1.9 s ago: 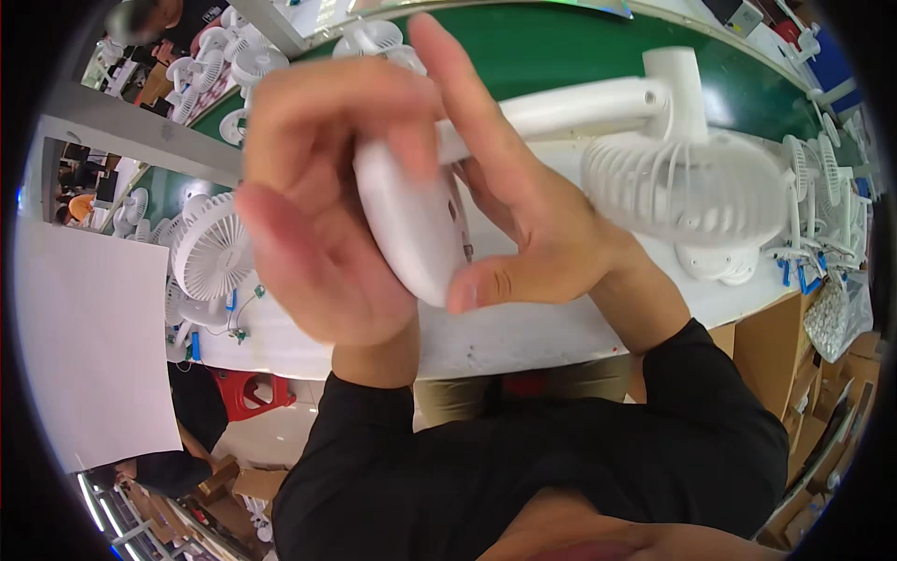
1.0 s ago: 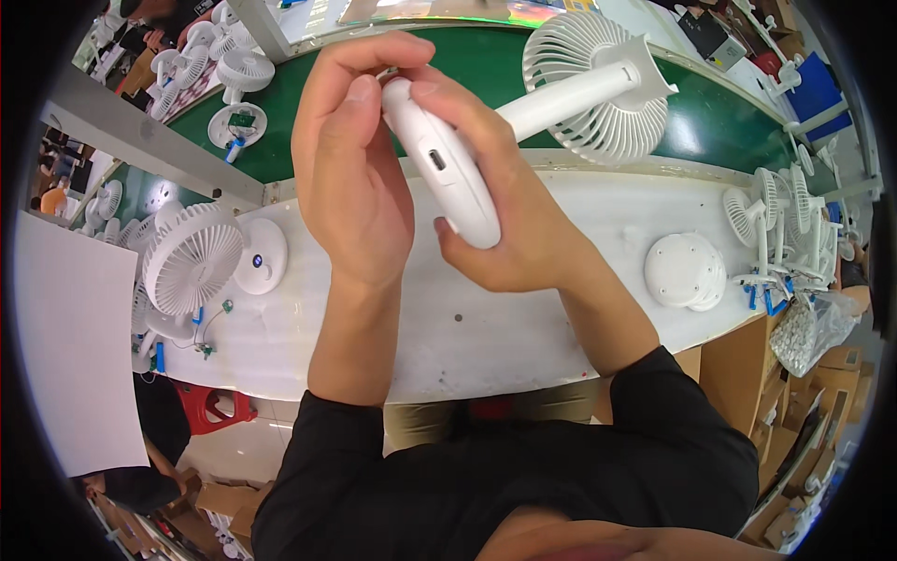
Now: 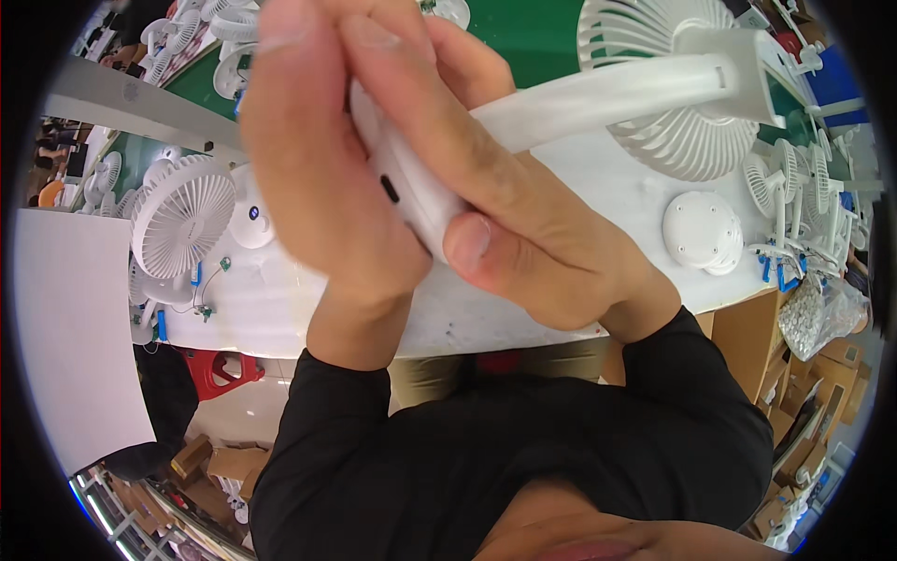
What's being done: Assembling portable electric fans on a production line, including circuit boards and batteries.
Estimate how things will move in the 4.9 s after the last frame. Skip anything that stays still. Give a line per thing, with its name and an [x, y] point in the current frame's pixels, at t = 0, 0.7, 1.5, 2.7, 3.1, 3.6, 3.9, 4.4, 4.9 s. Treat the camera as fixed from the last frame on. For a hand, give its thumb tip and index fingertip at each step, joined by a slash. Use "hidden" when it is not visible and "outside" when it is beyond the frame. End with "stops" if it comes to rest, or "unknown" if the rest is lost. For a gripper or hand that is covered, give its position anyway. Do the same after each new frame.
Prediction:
white portable fan: [575, 105] [634, 59] [701, 80] stops
white portable fan: [446, 14] [441, 15] [515, 41] [530, 39] outside [545, 12] [552, 18] [572, 33] [579, 38]
blue cylindrical battery: hidden [489, 58] [540, 142] [561, 118] [563, 33] [623, 6] outside [575, 18] [573, 35]
left hand: [261, 69]/[388, 76] [424, 48]/[421, 26] [528, 64]/[526, 44] [483, 38]/[485, 27] [470, 10]/[456, 3] [516, 35]/[503, 18] [522, 40]/[510, 20] [539, 51]/[530, 21] [539, 48]/[537, 20]
right hand: [440, 297]/[334, 79] [583, 60]/[591, 24] [559, 37]/[548, 22] [561, 1]/outside [572, 25]/[556, 30] [614, 7]/outside [612, 6]/outside [604, 36]/[602, 13] [600, 42]/[598, 29]

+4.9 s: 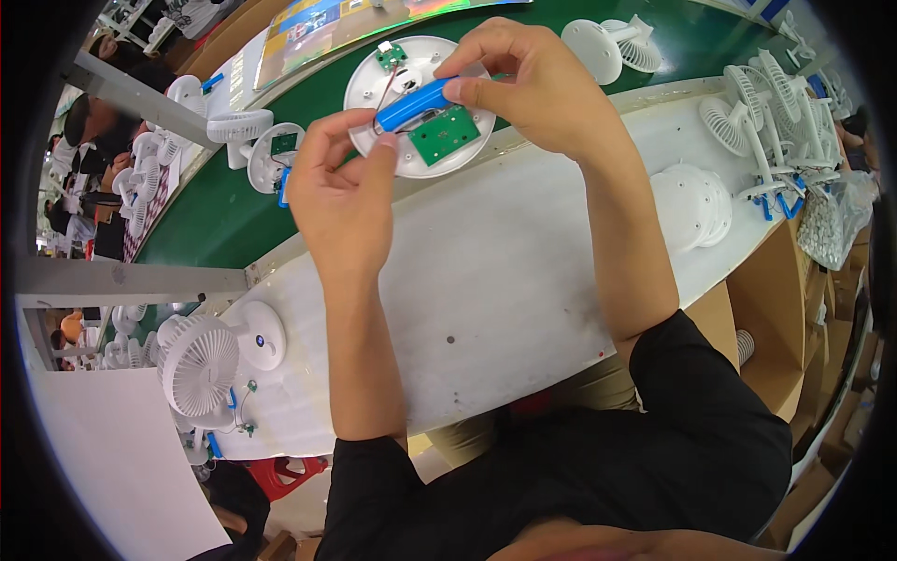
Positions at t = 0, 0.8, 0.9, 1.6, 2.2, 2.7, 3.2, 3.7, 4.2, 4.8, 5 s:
white portable fan: [421, 108] [390, 111] [388, 117] [441, 158] [308, 249] [279, 341] [312, 348] [341, 282] [245, 277] [189, 314] [183, 299]
round white base cover: [687, 208] [687, 208] [687, 208] [523, 194] [329, 351] [261, 457] [286, 468] [252, 378] [201, 417] [148, 433] [136, 433]
blue cylindrical battery: [416, 104] [382, 109] [383, 115] [432, 180] hidden hidden hidden hidden hidden hidden hidden
left hand: [384, 148]/[364, 118] [324, 145]/[323, 126] [328, 143]/[334, 125] [404, 200]/[392, 140] [292, 402]/[234, 281] [277, 466]/[233, 341] [291, 456]/[271, 357] [157, 250]/[202, 254] [114, 412]/[122, 315] [88, 432]/[129, 379] [72, 416]/[87, 345]
right hand: [452, 92]/[442, 76] [656, 76]/[641, 65] [658, 141]/[662, 133] [551, 202]/[575, 124] [408, 345]/[457, 191] [326, 465]/[303, 366] [316, 474]/[279, 404] [368, 407]/[323, 320] [265, 359]/[219, 229] [249, 393]/[168, 253] [241, 398]/[156, 246]

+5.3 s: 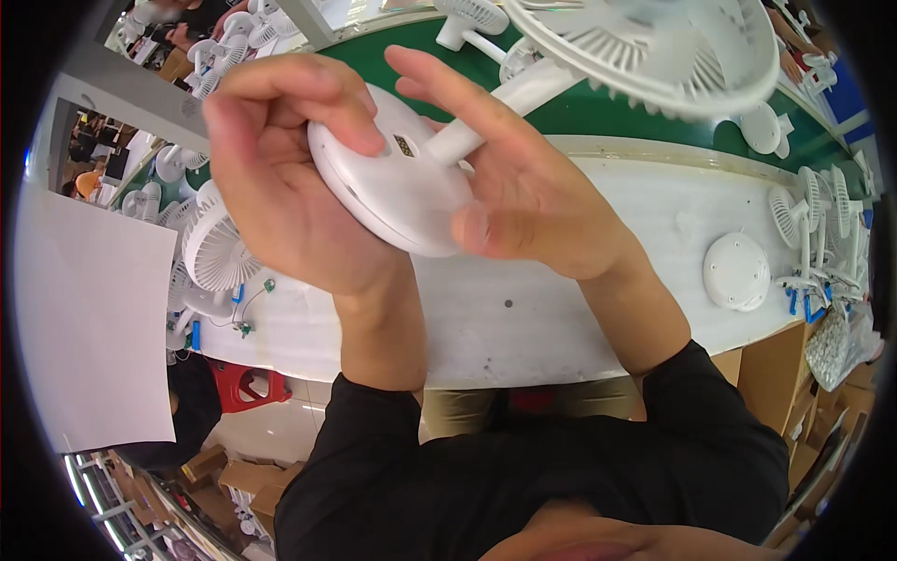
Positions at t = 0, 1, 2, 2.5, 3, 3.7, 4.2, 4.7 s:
white portable fan: [491, 119] [519, 107] [568, 164] [486, 91] [593, 91] [686, 98] stops
white portable fan: [486, 35] [486, 35] [486, 35] [486, 35] [486, 35] [576, 53] [559, 61] [521, 111]
round white base cover: [367, 203] [393, 217] [426, 250] [422, 175] [559, 93] [661, 99] stops
blue cylindrical battery: [413, 123] [413, 123] [413, 123] [413, 123] [413, 123] [574, 100] [585, 145] [555, 207]
left hand: [184, 142]/[306, 69] [228, 130]/[385, 106] [244, 127]/[391, 17] [304, 101]/[354, 85] [294, 120]/[305, 110] [380, 51]/[406, 44] [520, 134]/[502, 107] [496, 107]/[470, 57]
right hand: [428, 244]/[394, 73] [409, 232]/[390, 54] [478, 357]/[492, 50] [440, 223]/[391, 95] [587, 108]/[602, 74] [594, 60]/[588, 49] [593, 54]/[577, 49] [559, 66]/[546, 58]

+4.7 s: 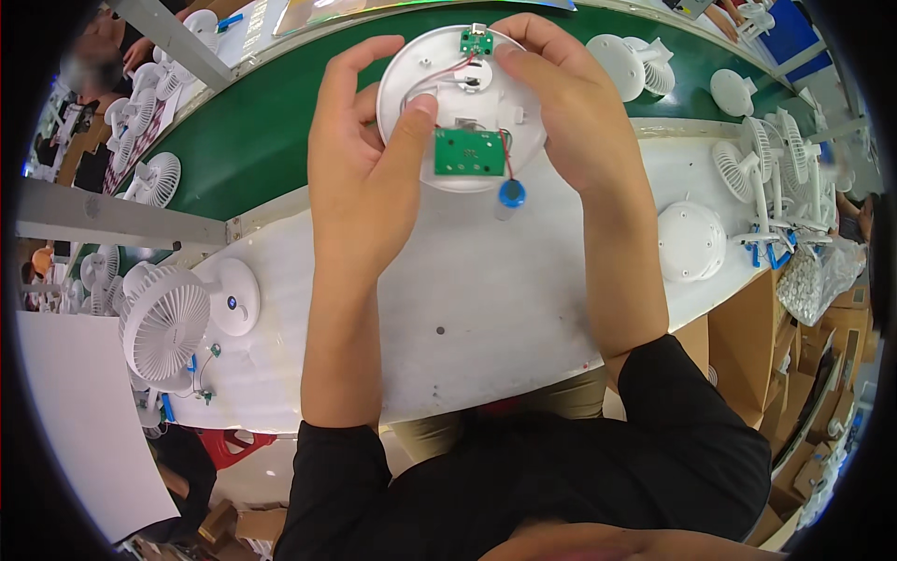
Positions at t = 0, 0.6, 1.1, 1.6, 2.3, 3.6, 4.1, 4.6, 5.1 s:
white portable fan: [461, 108] [425, 85] [453, 85] [476, 79] [491, 78] [464, 106] [495, 96] [519, 148] [502, 173]
round white base cover: [690, 241] [690, 241] [690, 241] [690, 241] [690, 241] [659, 224] [665, 211] [659, 270] [534, 205]
blue cylindrical battery: [510, 198] [471, 176] [539, 144] [487, 68] [496, 65] [469, 108] [508, 99] [530, 159] hidden
left hand: [436, 105]/[403, 58] [381, 80]/[367, 72] [406, 85]/[400, 73] [431, 103]/[429, 74] [442, 104]/[437, 66] [389, 110]/[399, 94] [420, 88]/[420, 39] [443, 138]/[437, 73] [449, 174]/[457, 112]
right hand: [495, 53]/[480, 46] [522, 143]/[526, 113] [516, 136]/[497, 91] [517, 46]/[521, 35] [532, 39]/[537, 29] [666, 231]/[683, 226] [649, 213]/[683, 200] [666, 262]/[695, 224] [584, 173]/[597, 125]

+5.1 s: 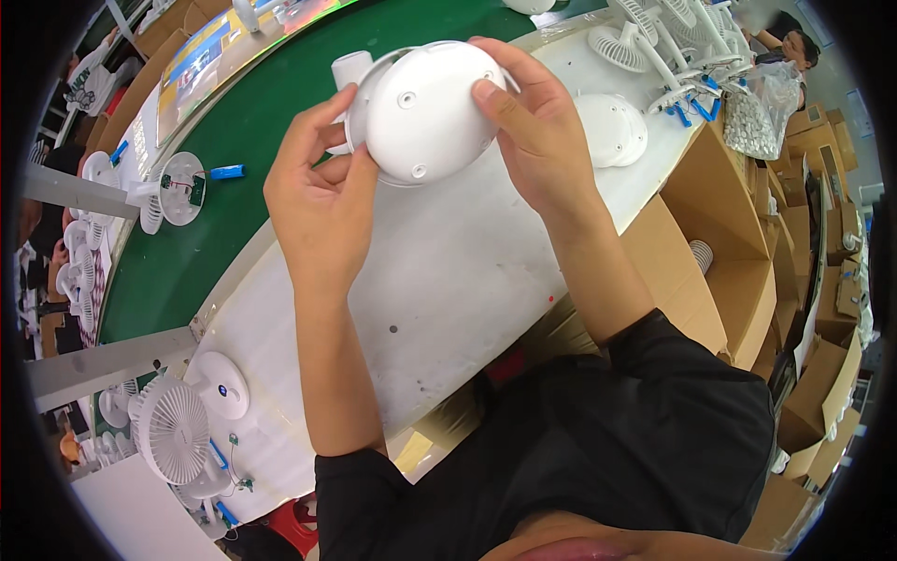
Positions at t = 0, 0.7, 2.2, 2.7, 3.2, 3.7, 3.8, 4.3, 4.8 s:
white portable fan: [399, 109] [399, 153] [434, 100] [406, 79] [351, 147] [344, 122] [357, 115] [384, 72] [395, 83]
round white base cover: [435, 111] [447, 233] [438, 169] [370, 157] [329, 265] [290, 251] [301, 229] [327, 199] [330, 247]
left hand: [365, 153]/[347, 96] [433, 323]/[340, 160] [262, 162]/[332, 152] [180, 175]/[269, 116] [162, 399]/[221, 215] [101, 271]/[138, 166] [111, 247]/[162, 148] [110, 232]/[230, 93] [117, 216]/[223, 111]
right hand: [483, 87]/[475, 45] [509, 228]/[512, 121] [449, 204]/[471, 127] [428, 133]/[368, 29] [345, 220]/[277, 186] [355, 228]/[250, 153] [381, 226]/[261, 120] [376, 207]/[265, 120] [384, 252]/[263, 141]

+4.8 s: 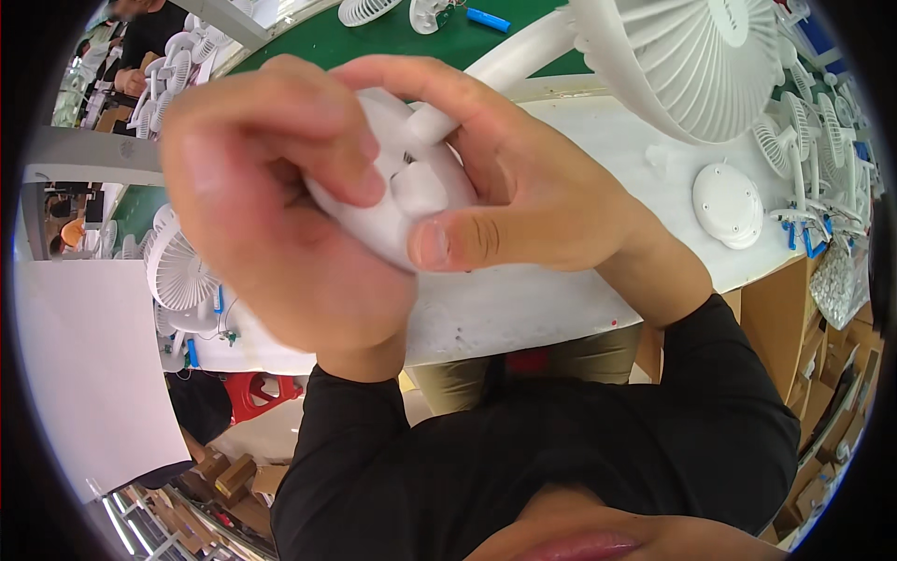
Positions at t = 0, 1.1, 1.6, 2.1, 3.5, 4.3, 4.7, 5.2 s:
white portable fan: [484, 105] [451, 94] [481, 142] outside hidden [723, 14] stops
white portable fan: [404, 11] [404, 11] [404, 11] [404, 11] [522, 69] outside [509, 10] [555, 27]
round white base cover: [371, 217] [239, 264] [258, 317] outside hidden [712, 14] stops
left hand: [186, 151]/[300, 88] [126, 149]/[273, 30] [111, 253]/[175, 71] [182, 56]/[216, 1] unknown
right hand: [408, 250]/[352, 96] [372, 315]/[310, 2] [383, 348]/[241, 112] outside outside outside [517, 19]/outside [540, 30]/[514, 11]

